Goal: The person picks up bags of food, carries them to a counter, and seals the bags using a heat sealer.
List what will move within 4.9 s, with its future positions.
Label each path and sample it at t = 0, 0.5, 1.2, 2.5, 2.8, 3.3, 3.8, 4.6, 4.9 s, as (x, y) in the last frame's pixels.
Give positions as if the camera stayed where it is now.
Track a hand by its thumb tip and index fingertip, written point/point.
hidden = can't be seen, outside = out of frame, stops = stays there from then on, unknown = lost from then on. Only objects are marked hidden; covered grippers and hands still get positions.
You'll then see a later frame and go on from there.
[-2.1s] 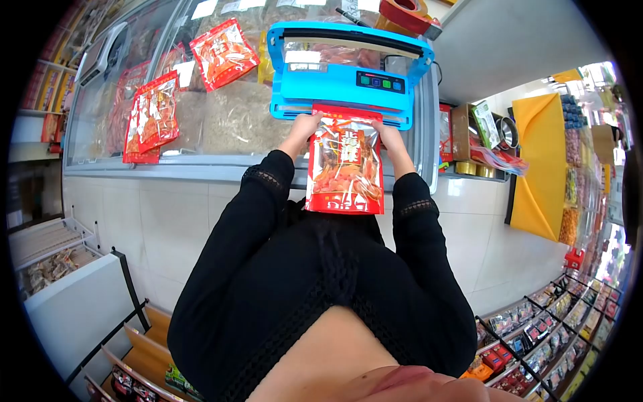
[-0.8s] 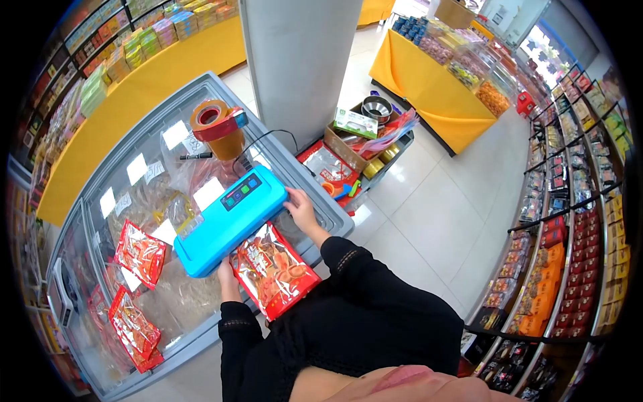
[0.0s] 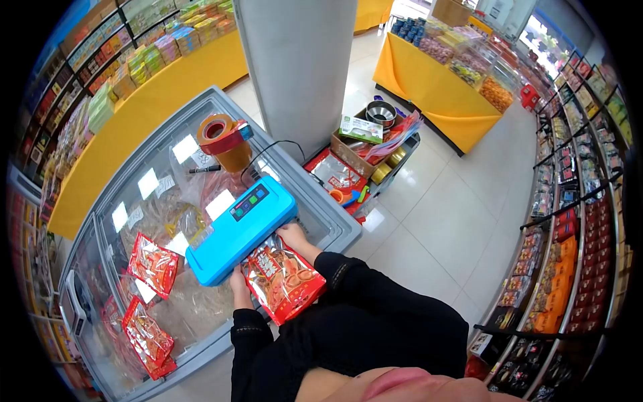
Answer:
left hand: (237, 261)/(241, 259) (198, 303)/(202, 301) (186, 255)/(199, 255) (189, 254)/(197, 262) (188, 254)/(197, 263) unknown
right hand: (276, 229)/(279, 232) (297, 206)/(300, 208) (268, 181)/(279, 190) stops

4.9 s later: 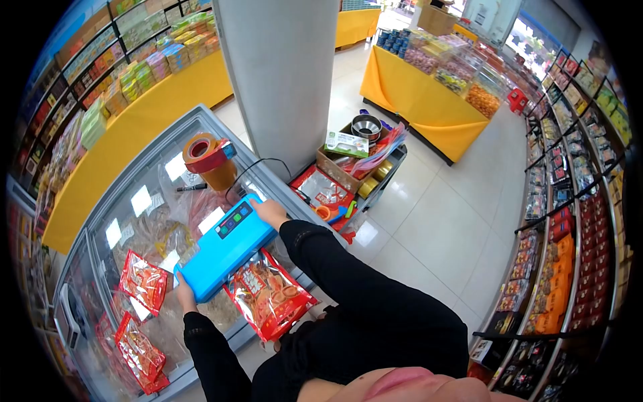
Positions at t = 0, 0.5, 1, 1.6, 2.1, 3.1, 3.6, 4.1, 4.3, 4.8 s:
left hand: (176, 272)/(186, 280) (177, 272)/(186, 278) (179, 277)/(188, 275) (178, 287)/(187, 282) (184, 282)/(190, 290) (177, 275)/(184, 286) (183, 272)/(175, 271) (192, 272)/(177, 273) stops
right hand: (252, 200)/(264, 209) (252, 199)/(264, 209) (252, 204)/(265, 209) (257, 206)/(268, 206) (254, 205)/(273, 212) (244, 219)/(239, 206) (251, 237)/(261, 204) unknown

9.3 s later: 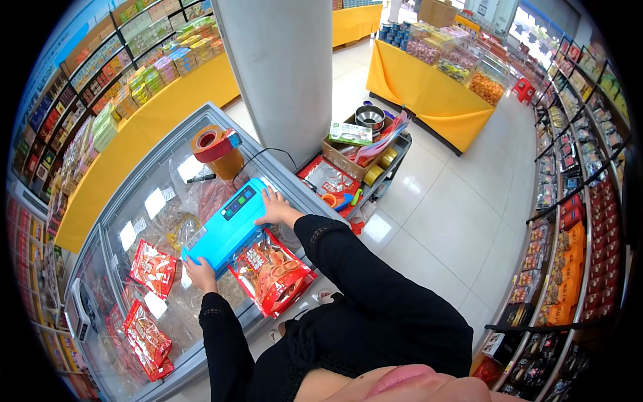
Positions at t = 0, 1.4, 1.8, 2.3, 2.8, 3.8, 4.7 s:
blue heat sealer: hidden hidden (230, 228) (226, 234) (221, 235) (223, 234) (197, 237)

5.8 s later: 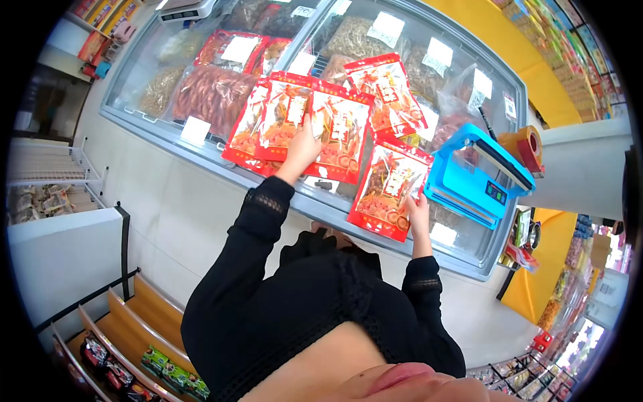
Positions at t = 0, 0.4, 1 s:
red snack bag: (387, 94) (384, 93) (407, 88)
left hand: (316, 140)/(307, 118) (308, 130)/(297, 111) (319, 146)/(309, 123)
right hand: (409, 197)/(413, 189) (390, 104)/(409, 89) (410, 89)/(416, 87)

